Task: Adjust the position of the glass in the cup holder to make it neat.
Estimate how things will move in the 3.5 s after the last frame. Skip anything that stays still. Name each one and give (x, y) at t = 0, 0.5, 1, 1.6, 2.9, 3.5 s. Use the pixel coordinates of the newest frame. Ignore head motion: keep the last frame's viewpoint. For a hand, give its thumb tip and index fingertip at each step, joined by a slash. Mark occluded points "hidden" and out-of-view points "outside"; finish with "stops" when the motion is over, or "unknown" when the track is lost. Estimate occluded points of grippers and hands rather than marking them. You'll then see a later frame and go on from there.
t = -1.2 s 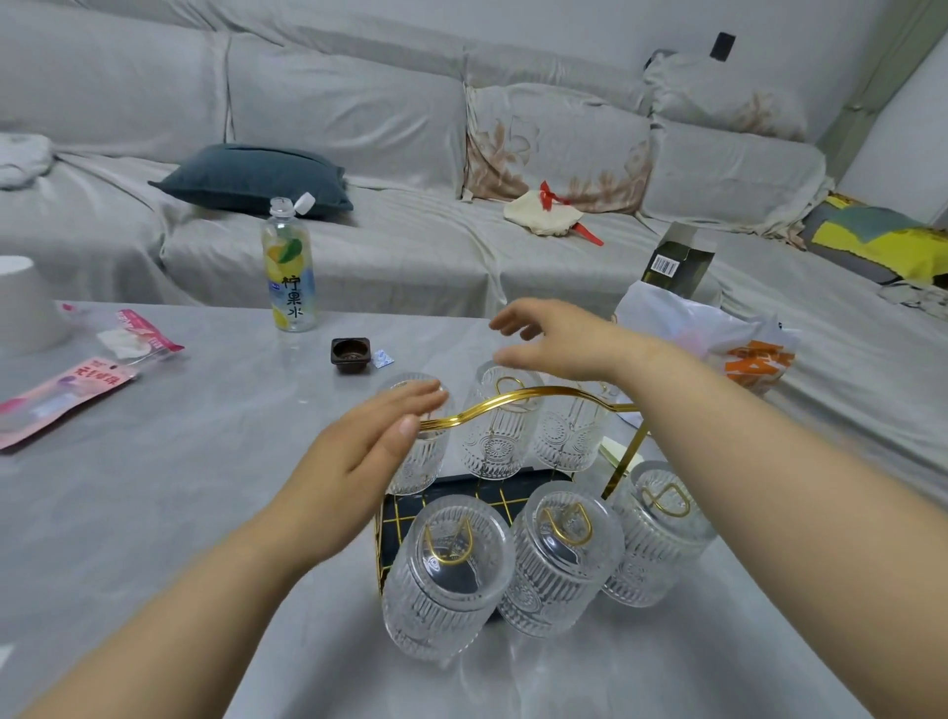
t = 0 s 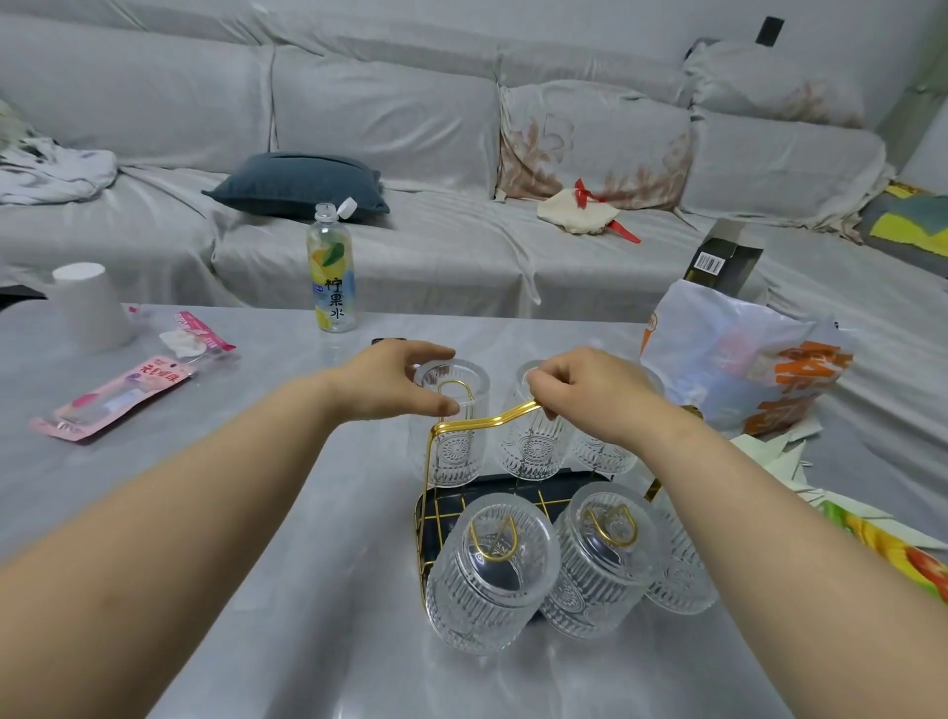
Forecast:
left hand: (458, 407)/(458, 347) (451, 414)/(460, 352) (436, 382)/(457, 328) (460, 434)/(492, 397) outside/(316, 662) outside/(318, 652)
right hand: (530, 377)/(556, 419) (532, 376)/(555, 417) (532, 373)/(552, 411) (569, 480)/(555, 457) (507, 621)/(534, 518) (444, 591)/(481, 472)

